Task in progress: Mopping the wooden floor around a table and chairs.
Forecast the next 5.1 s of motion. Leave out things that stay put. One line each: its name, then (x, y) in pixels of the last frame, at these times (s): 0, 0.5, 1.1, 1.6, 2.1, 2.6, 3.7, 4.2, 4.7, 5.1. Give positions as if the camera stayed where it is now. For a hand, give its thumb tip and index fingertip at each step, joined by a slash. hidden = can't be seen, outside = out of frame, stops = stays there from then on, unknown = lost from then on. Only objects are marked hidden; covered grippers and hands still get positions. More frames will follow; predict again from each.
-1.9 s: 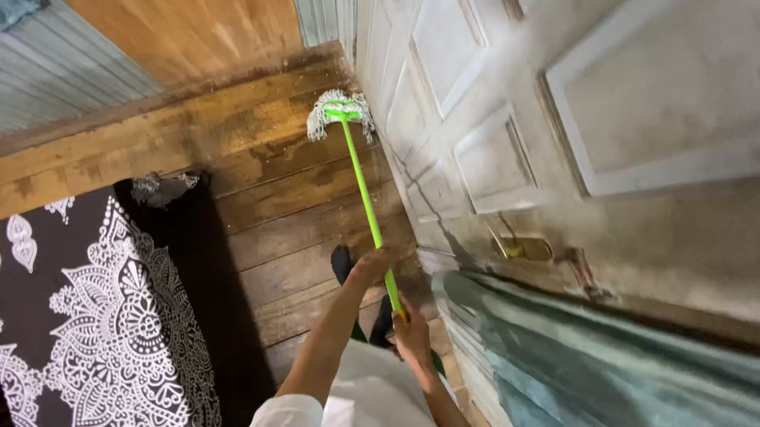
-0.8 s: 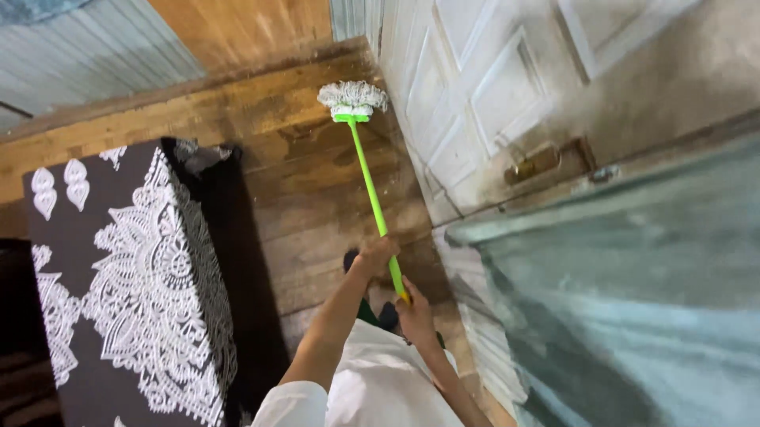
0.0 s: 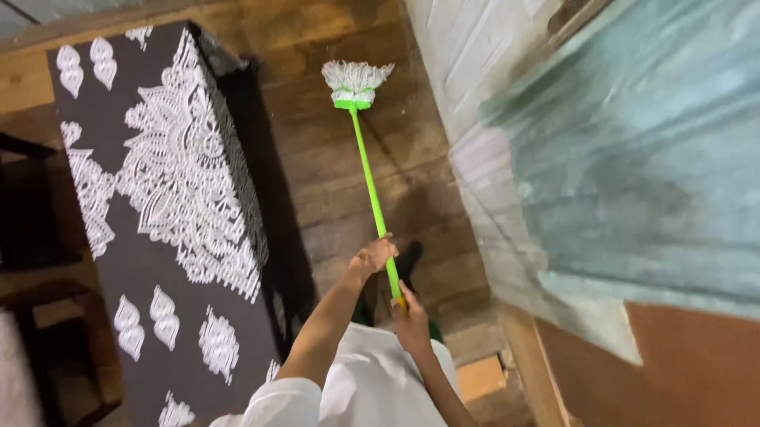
green-handled string mop: (369, 180) (375, 249) (390, 316) (349, 275) (320, 219) (305, 156) (265, 73) (292, 160) (294, 227) (305, 279)
left hand: (380, 235)/(386, 233) (395, 326)/(408, 317) (423, 386)/(425, 385) (387, 338)/(391, 336) (359, 290)/(369, 286) (357, 218)/(361, 219) (310, 157)/(316, 153) (342, 226)/(351, 218) (335, 301)/(346, 294) (346, 344)/(358, 339)
right hand: (396, 302)/(401, 280) (421, 388)/(423, 361) outside (412, 411)/(412, 383) (370, 342)/(371, 316) (360, 249)/(358, 226) (308, 158)/(313, 142) (349, 261)/(351, 237) (342, 354)/(345, 328) (357, 422)/(361, 392)

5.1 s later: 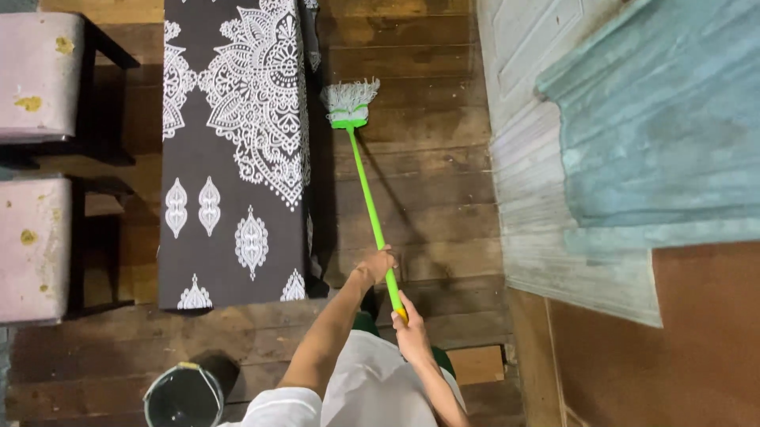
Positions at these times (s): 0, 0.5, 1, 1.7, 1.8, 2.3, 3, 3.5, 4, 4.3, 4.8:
green-handled string mop: (366, 190) (388, 279) (385, 275) (349, 184) (347, 169) (354, 101) (344, 3) (349, 4) (363, 58) (362, 100) (359, 160)
left hand: (383, 267)/(394, 267) (406, 356)/(410, 353) (406, 343)/(412, 343) (367, 261)/(379, 258) (363, 247)/(375, 246) (372, 175)/(380, 174) (361, 84)/(364, 81) (366, 82)/(372, 79) (380, 142)/(391, 138) (378, 179)/(390, 174) (367, 246)/(381, 241)
right hand: (394, 313)/(401, 290) (429, 425)/(431, 397) (421, 412)/(425, 386) (373, 296)/(379, 277) (370, 278)/(375, 260) (382, 185)/(386, 172) (370, 54)/(373, 49) (376, 66)/(380, 60) (392, 142)/(397, 127) (386, 194)/(392, 178) (375, 276)/(382, 256)

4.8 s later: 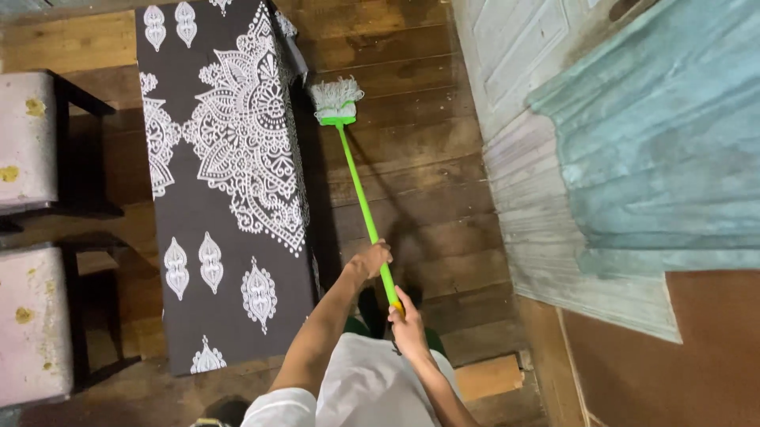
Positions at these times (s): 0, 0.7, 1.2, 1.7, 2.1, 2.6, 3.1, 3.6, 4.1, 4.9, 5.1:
green-handled string mop: (357, 185) (407, 290) (417, 322) (398, 260) (404, 208) (440, 154) (456, 75) (464, 66) (465, 131) (443, 219) (440, 237)
left hand: (376, 271)/(389, 263) (415, 369)/(428, 361) (417, 395)/(430, 395) (392, 332)/(396, 333) (397, 276)/(404, 279) (438, 222)/(440, 224) (447, 151)/(450, 152) (452, 141)/(451, 141) (450, 204)/(453, 204) (421, 293)/(432, 294) (417, 311)/(430, 312)
right hand: (391, 309)/(396, 286) outside/(441, 411) outside (395, 392)/(402, 372) (397, 327)/(404, 310) (450, 254)/(450, 244) (468, 164)/(470, 156) (475, 149)/(473, 144) (473, 230)/(471, 220) (430, 340)/(435, 325) (427, 365)/(433, 349)

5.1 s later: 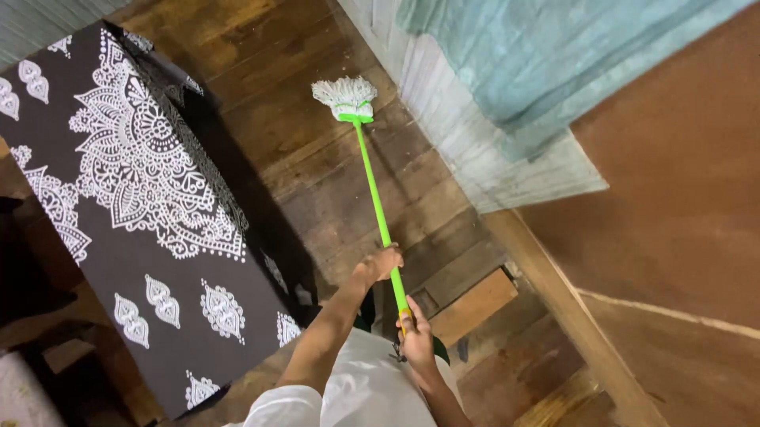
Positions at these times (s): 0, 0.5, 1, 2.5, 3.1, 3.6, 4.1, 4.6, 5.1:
green-handled string mop: (374, 191) (402, 237) (407, 233) (381, 34) (357, 1) (363, 34) (364, 101) (362, 156) (384, 241)
left hand: (389, 271)/(402, 266) (424, 315)/(431, 313) (422, 305)/(433, 302) (410, 108)/(414, 108) (387, 84)/(392, 84) (396, 108)/(396, 111) (397, 172)/(398, 171) (384, 237)/(395, 232) (398, 316)/(412, 314)
right hand: (404, 314)/(406, 297) (445, 375)/(445, 354) (446, 362)/(448, 341) (432, 113)/(430, 102) (404, 68)/(400, 60) (414, 108)/(411, 104) (407, 197)/(405, 185) (402, 270)/(404, 253) (417, 375)/(420, 354)

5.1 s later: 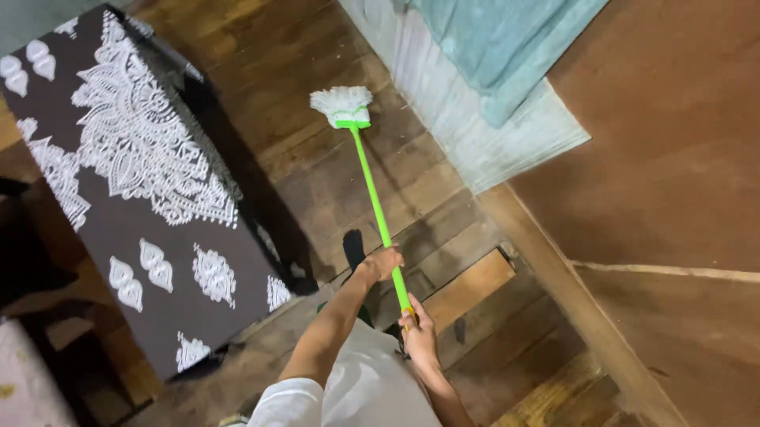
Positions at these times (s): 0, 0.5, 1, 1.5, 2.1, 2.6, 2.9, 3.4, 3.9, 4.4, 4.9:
green-handled string mop: (373, 192) (370, 179) (362, 132) (369, 65) (361, 5) outside outside (350, 54) (347, 102) (355, 158) (372, 186)
left hand: (390, 268)/(403, 267) (382, 252)/(393, 252) (381, 208)/(386, 211) (394, 131)/(397, 132) (385, 82)/(388, 78) (370, 55)/(374, 53) (375, 77)/(379, 74) (373, 124)/(381, 124) (361, 179)/(373, 176) (380, 234)/(392, 231) (406, 265)/(412, 261)
right hand: (404, 312)/(408, 294) (393, 290)/(398, 273) (389, 231)/(394, 217) (401, 152)/(402, 140) (400, 75)/(400, 67) (381, 37)/(380, 33) (386, 62)/(386, 58) (379, 123)/(380, 115) (374, 203)/(377, 188) (391, 270)/(395, 249) (422, 306)/(423, 284)

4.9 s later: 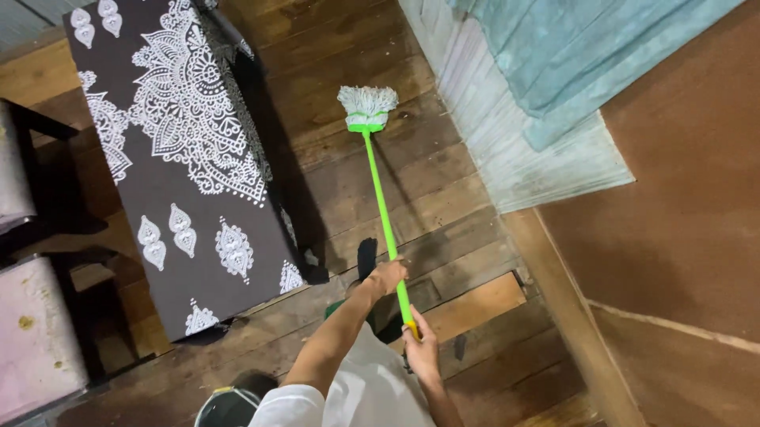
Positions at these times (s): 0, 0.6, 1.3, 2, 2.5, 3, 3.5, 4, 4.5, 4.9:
green-handled string mop: (380, 198) (370, 133) (374, 48) outside outside outside (344, 11) (353, 72) (387, 125) (394, 127)
left hand: (398, 281)/(404, 278) (386, 211)/(391, 215) (387, 107)/(385, 115) (375, 18)/(375, 19) (368, 4)/outside (371, 41)/(371, 40) (374, 79)/(375, 82) (390, 147)/(395, 145) (415, 198)/(424, 192) (424, 193)/(429, 190)
right hand: (405, 326)/(410, 305) (392, 234)/(397, 218) (395, 119)/(400, 110) outside outside (379, 31)/(381, 23) (380, 84)/(384, 73) (398, 158)/(398, 145) (440, 217)/(440, 199) (451, 213)/(451, 198)

